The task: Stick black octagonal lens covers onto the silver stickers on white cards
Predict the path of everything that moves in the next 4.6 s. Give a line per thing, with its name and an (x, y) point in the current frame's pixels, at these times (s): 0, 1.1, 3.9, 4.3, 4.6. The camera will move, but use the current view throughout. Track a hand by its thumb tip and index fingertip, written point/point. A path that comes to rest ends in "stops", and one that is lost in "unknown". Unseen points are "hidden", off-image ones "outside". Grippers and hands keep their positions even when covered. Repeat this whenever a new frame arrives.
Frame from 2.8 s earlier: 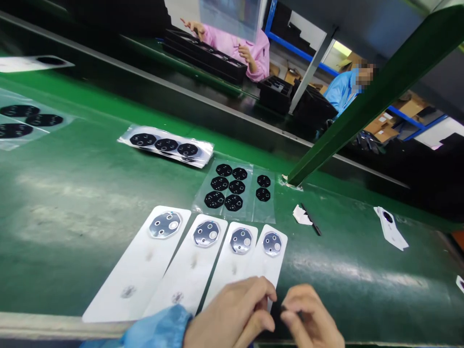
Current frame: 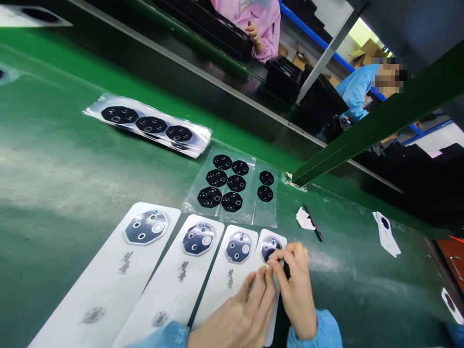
small black adhesive piece: (269, 259) (275, 237) (251, 309) (239, 257) (237, 251)
left hand: (266, 313)/(274, 286) (265, 312)/(271, 286) (220, 325)/(227, 318) (217, 319)/(232, 295) (218, 315)/(231, 293)
right hand: (277, 258)/(274, 265) (276, 239)/(270, 245) (259, 293)/(257, 297) (246, 262)/(238, 264) (244, 246)/(242, 256)

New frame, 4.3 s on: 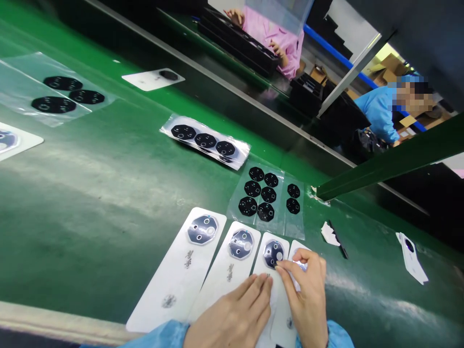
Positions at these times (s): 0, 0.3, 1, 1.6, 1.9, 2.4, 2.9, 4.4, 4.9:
small black adhesive piece: (277, 264) (274, 258) (280, 263) (271, 259) (273, 258) (277, 247) (277, 244) hidden hidden
left hand: (265, 318)/(271, 298) (264, 315)/(271, 296) (262, 309)/(271, 296) (262, 309)/(271, 297) (259, 307)/(269, 297) (261, 308)/(270, 295) (264, 305)/(270, 298) (240, 347)/(258, 329) outside
right hand: (284, 269)/(276, 270) (281, 254)/(278, 262) (283, 265)/(279, 271) (279, 256)/(276, 261) (283, 254)/(279, 260) (277, 243)/(274, 248) (278, 244)/(272, 250) (259, 334)/(238, 337) unknown

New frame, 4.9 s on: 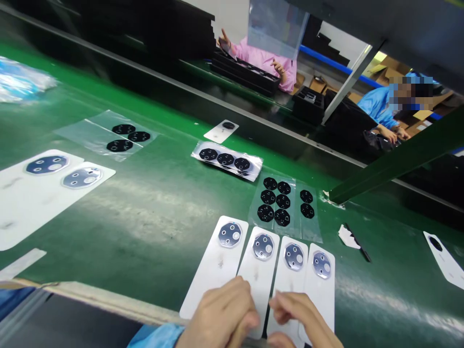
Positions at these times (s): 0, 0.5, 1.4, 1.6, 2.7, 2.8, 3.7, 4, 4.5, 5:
small black adhesive piece: hidden (292, 284) (261, 255) (261, 247) (258, 243) (256, 241) (261, 234) (271, 235) (266, 253) (266, 253)
left hand: (252, 315)/(247, 330) (264, 319)/(266, 313) (254, 289)/(263, 284) (254, 289)/(264, 282) (252, 288)/(265, 280) (253, 290)/(265, 281) (251, 288)/(265, 280) (260, 285)/(267, 282) (260, 253)/(264, 259) (263, 254)/(266, 261)

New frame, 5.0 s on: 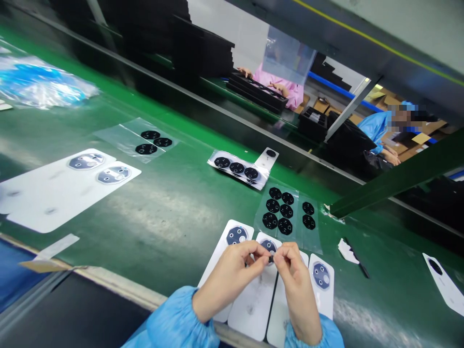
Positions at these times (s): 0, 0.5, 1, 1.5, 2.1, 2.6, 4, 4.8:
small black adhesive piece: (272, 256) (282, 254) (300, 256) (302, 257) (304, 258) (302, 259) (293, 261) (294, 260)
left hand: (269, 257)/(271, 264) (266, 251)/(267, 261) (261, 244)/(261, 252) (260, 243)/(262, 248) (265, 246)/(266, 238) (262, 251)/(266, 241) (250, 254)/(265, 247) (253, 265)/(268, 256)
right hand: (277, 252)/(275, 264) (289, 247)/(283, 258) (306, 250)/(303, 259) (307, 253)/(303, 264) (308, 253)/(304, 264) (307, 253)/(303, 263) (298, 261)/(294, 266) (300, 261)/(296, 266)

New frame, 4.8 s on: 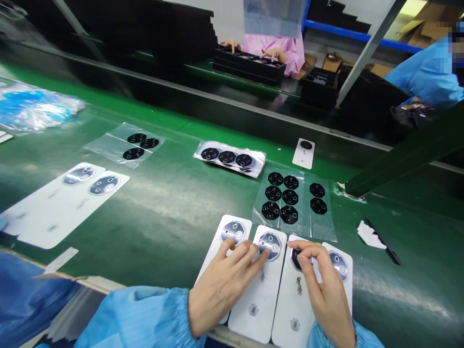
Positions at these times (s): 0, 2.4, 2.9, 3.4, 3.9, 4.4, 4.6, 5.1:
small black adhesive piece: (297, 255) (283, 293) (267, 251) (262, 251) (265, 247) (275, 253) (265, 243) (260, 244)
left hand: (251, 262)/(268, 251) (253, 320)/(265, 303) (249, 290)/(262, 272) (247, 288)/(261, 271) (244, 286)/(261, 271) (246, 286)/(261, 274) stops
right hand: (304, 257)/(299, 262) (286, 277)/(285, 289) (273, 253)/(267, 261) (270, 245)/(268, 255) (272, 248)/(267, 255) (279, 248)/(277, 260) (271, 241)/(268, 252) (269, 235)/(266, 244)

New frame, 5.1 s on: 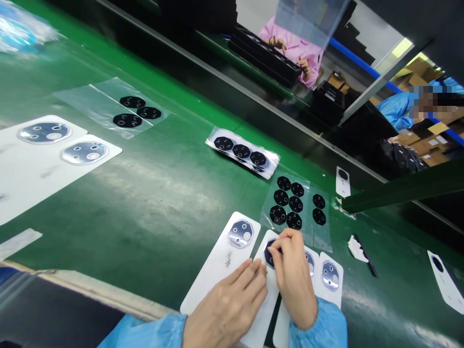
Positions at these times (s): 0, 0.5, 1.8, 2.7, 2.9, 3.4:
small black adhesive piece: (269, 248) (309, 264) (312, 275) (308, 280) (307, 280) (305, 282)
left hand: (256, 292)/(266, 279) (262, 289)/(270, 279) (272, 250)/(274, 247) (264, 270)/(273, 252) stops
right hand: (279, 240)/(275, 249) (315, 263)/(307, 267) (319, 277)/(312, 279) (315, 278)/(309, 283) (314, 278)/(308, 284) (311, 280)/(306, 285)

